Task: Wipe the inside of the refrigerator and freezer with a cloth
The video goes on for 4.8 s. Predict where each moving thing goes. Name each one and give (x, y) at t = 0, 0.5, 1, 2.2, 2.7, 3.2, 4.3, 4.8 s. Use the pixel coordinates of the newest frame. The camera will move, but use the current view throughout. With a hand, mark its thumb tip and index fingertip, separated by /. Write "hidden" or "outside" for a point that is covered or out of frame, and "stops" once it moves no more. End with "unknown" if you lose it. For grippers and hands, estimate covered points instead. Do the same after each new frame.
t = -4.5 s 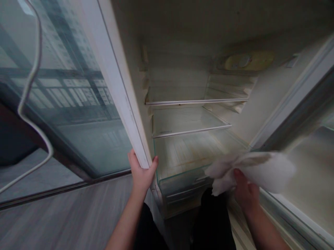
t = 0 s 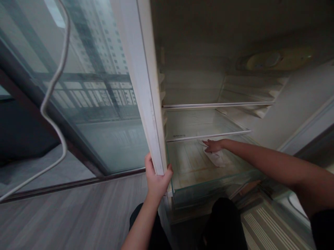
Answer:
white cloth: (215, 156) (198, 159) hidden (189, 191) hidden hidden (179, 174) (174, 143)
right hand: (206, 152)/(203, 142) (193, 163)/(183, 156) unknown

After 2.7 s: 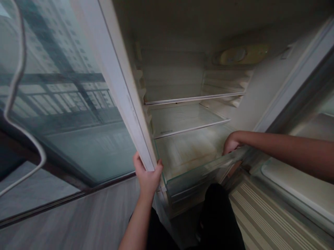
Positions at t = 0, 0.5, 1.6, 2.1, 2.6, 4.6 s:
white cloth: hidden hidden (170, 167) (162, 139) (174, 132) (233, 146)

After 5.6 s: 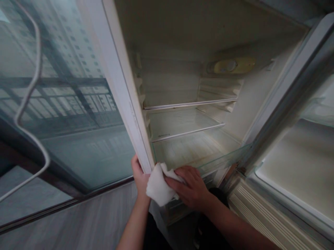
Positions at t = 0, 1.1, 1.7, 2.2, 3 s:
white cloth: (162, 185) (178, 154) (174, 151) (156, 149) (163, 155)
clear plastic fridge drawer: (194, 156) (190, 138) (187, 134) stops
left hand: (157, 164)/(142, 154) (147, 167)/(140, 157) stops
right hand: (175, 189)/(166, 182) (188, 167)/(184, 154) (180, 163)/(179, 151) (158, 160)/(153, 151) (165, 159)/(159, 154)

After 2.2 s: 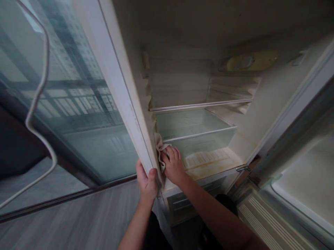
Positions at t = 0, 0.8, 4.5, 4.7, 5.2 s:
white cloth: (161, 150) (168, 156) (172, 168) (176, 160) (200, 152)
right hand: (163, 161)/(159, 151) (170, 161)/(164, 155) (166, 165)/(163, 163) (172, 155)/(171, 153) (194, 153)/(194, 152)

